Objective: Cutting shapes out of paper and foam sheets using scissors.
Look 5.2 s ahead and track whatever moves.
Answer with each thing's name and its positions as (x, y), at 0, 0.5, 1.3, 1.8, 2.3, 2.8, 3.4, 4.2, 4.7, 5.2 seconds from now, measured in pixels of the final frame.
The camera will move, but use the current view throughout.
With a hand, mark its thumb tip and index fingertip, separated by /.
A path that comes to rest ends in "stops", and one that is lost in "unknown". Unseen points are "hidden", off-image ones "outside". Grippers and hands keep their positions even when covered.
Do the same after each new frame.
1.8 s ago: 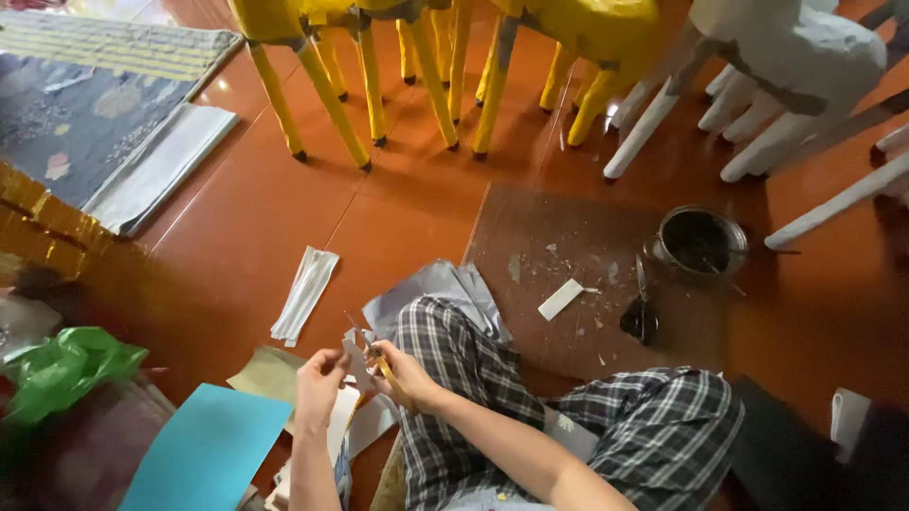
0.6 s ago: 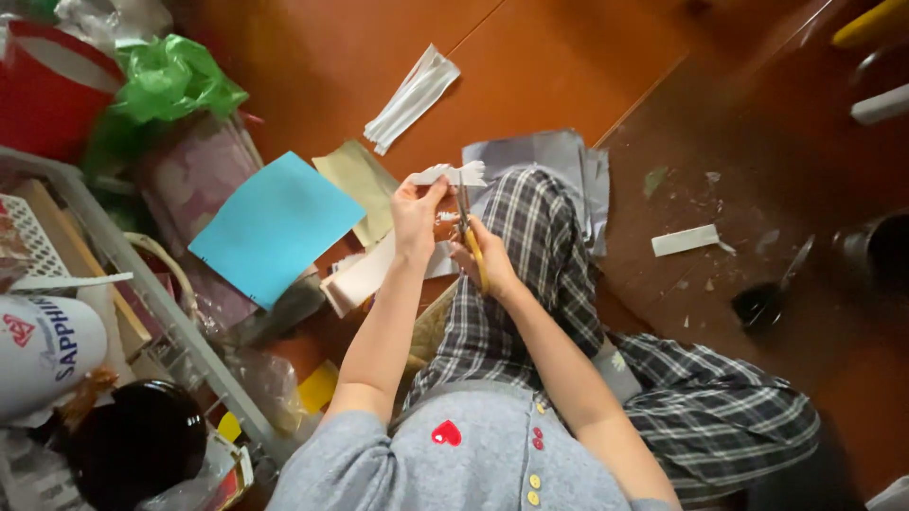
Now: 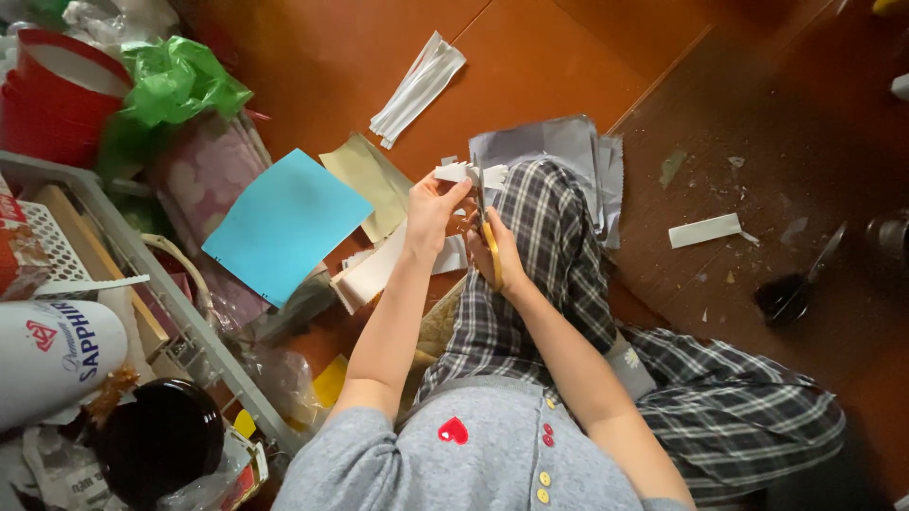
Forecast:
yellow-handled scissors: (486, 227) (481, 228) (478, 225) (474, 226) (477, 225) (479, 228) (475, 229) (618, 279) (676, 297) outside
small jagged white paper cutout: (470, 175) (460, 171) (461, 170) (483, 183) (483, 180) (480, 189) (476, 192) (515, 170) (642, 275) outside
left hand: (470, 180)/(464, 178) (465, 173)/(458, 174) (439, 152)/(436, 149) (455, 177)/(453, 176) (460, 182)/(457, 178) (458, 178)/(457, 176) (455, 178)/(451, 174) (493, 156)/(491, 150) (648, 276)/(650, 273) (685, 235)/(677, 216)
right hand: (465, 234)/(463, 225) (463, 239)/(459, 227) (461, 242)/(458, 231) (460, 241)/(459, 223) (462, 240)/(461, 229) (463, 247)/(460, 233) (464, 243)/(458, 230) (588, 288)/(596, 260) (651, 300)/(669, 288) (908, 410)/outside

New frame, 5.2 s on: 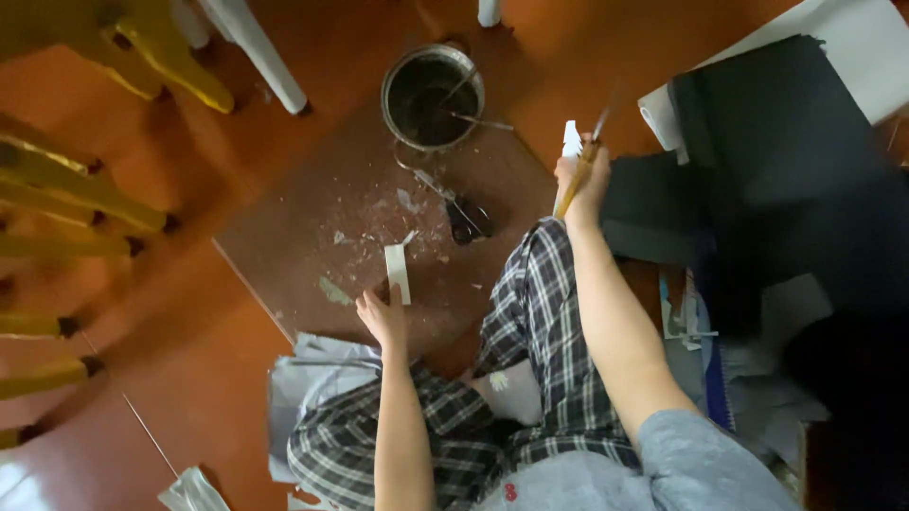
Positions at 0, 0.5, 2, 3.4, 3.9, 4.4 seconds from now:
yellow-handled scissors: (589, 152) (599, 128) outside outside stops
small jagged white paper cutout: (571, 142) (525, 137) stops
rectangular white paper strip: (398, 274) (402, 279) outside outside outside outside
left hand: (396, 288)/(378, 292) (408, 293)/(394, 296) outside outside outside outside
right hand: (559, 162)/(576, 139) (584, 115)/(598, 104) outside outside outside outside

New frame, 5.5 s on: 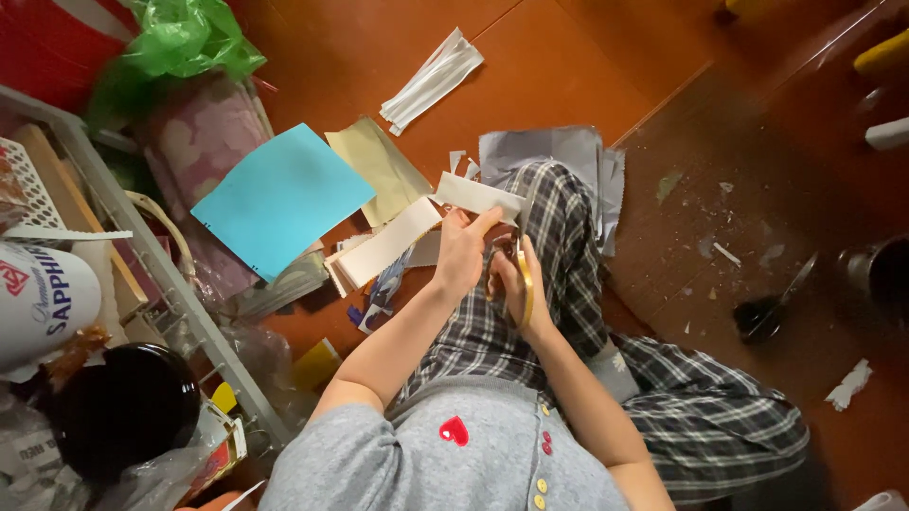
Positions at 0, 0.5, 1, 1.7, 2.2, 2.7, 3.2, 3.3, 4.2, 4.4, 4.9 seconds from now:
yellow-handled scissors: (521, 258) (521, 261) (516, 263) (510, 268) (517, 261) (512, 261) (510, 266) (508, 265) (502, 253) (498, 244) (478, 217)
rectangular white paper strip: (479, 197) (484, 190) (497, 176) (495, 185) (507, 205) (500, 208) (495, 215) (492, 216) (483, 227) (484, 230) (469, 198)
left hand: (505, 210)/(498, 199) (511, 209)/(493, 190) (507, 204)/(485, 178) (487, 193)/(481, 189) (501, 205)/(501, 204) (495, 183)/(487, 191) (488, 181)/(491, 198) (483, 183)/(487, 202) (479, 196)/(480, 205) (484, 200)/(481, 202) (462, 170)/(459, 170)
right hand: (497, 253)/(497, 247) (493, 260)/(494, 250) (492, 270)/(490, 260) (496, 278)/(495, 273) (495, 266)/(492, 257) (492, 267)/(492, 259) (490, 276)/(485, 269) (489, 277)/(485, 273) (484, 265)/(484, 259) (478, 256)/(479, 243) (461, 227)/(457, 199)

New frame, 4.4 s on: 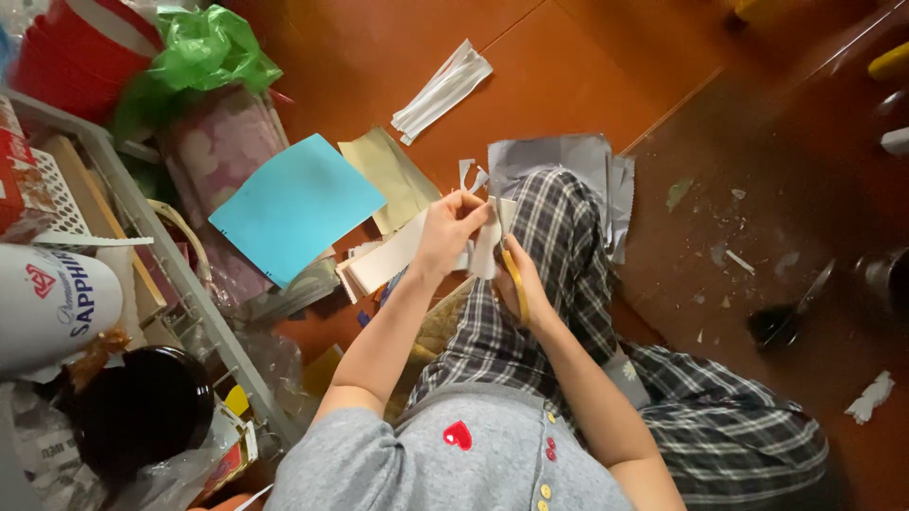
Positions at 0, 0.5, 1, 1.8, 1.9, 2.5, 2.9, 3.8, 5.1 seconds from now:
yellow-handled scissors: (506, 251) (486, 224) (485, 236) (515, 218) (521, 218) (494, 238) stops
rectangular white paper strip: (491, 237) (477, 207) (431, 216) (489, 224) (494, 224) (471, 202) (476, 204) stops
left hand: (491, 208)/(488, 210) (470, 179)/(467, 179) (456, 193)/(463, 186) (502, 229)/(500, 219) (504, 230)/(503, 214) (476, 183)/(474, 181) (481, 186)/(481, 186) (483, 198)/(485, 182) (483, 196)/(482, 178)
right hand: (486, 263)/(487, 250) (469, 234)/(465, 207) (471, 244)/(471, 232) (486, 235)/(495, 211) (492, 236)/(501, 208) (476, 246)/(474, 234) (474, 243)/(476, 240) (482, 246)/(478, 232) (478, 247)/(479, 242)

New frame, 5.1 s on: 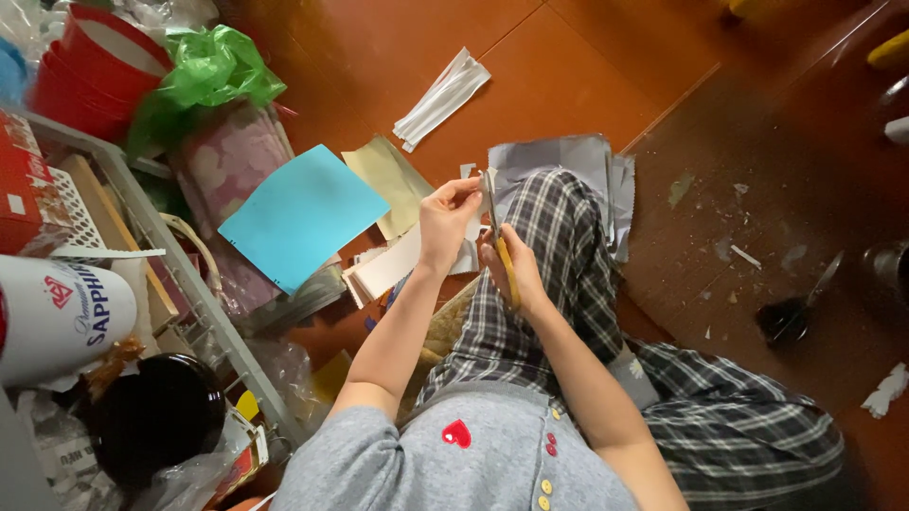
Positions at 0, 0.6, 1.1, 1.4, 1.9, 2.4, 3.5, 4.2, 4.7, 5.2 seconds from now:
rectangular white paper strip: (480, 203) (480, 203) (480, 197) (474, 191) (483, 198) (484, 200) (476, 168) (486, 168) stops
left hand: (483, 196)/(481, 179) (479, 200)/(483, 183) (477, 192)/(479, 177) (471, 189)/(469, 173) (480, 196)/(478, 179) (481, 200)/(471, 175) (468, 184)/(467, 187) (483, 190)/(480, 190) (478, 190)/(477, 192) (476, 193)/(474, 193)

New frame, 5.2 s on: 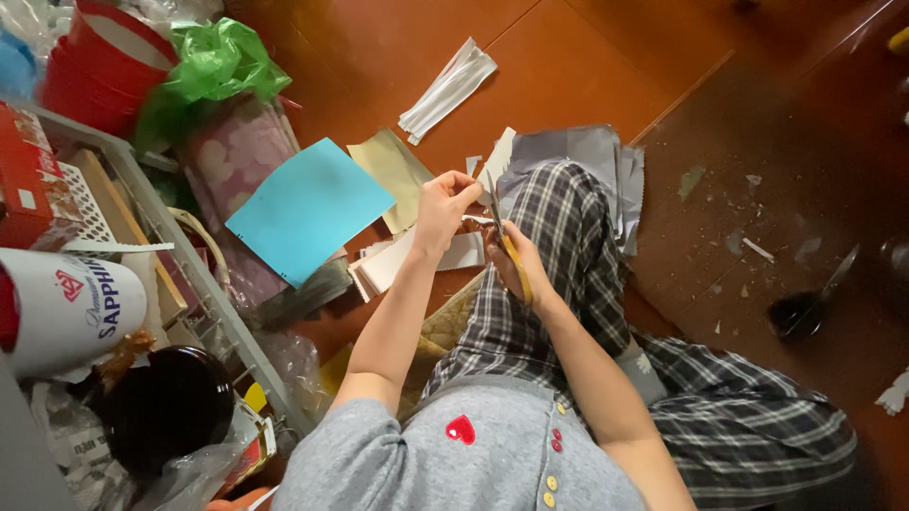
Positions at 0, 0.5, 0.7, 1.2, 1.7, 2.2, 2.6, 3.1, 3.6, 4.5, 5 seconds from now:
rectangular white paper strip: (496, 163) (484, 146) (475, 144) (488, 158) (490, 158) (490, 155) (496, 155) (502, 161) (477, 150) (494, 159) (495, 165)
left hand: (478, 186)/(476, 186) (480, 172)/(478, 174) (472, 169)/(471, 171) (482, 185)/(481, 186) (485, 185)/(484, 186) (487, 183)/(485, 184) (487, 180)/(484, 180) (491, 186)/(487, 188) (477, 181)/(477, 183) (490, 192)/(487, 193) (483, 193)/(481, 187)

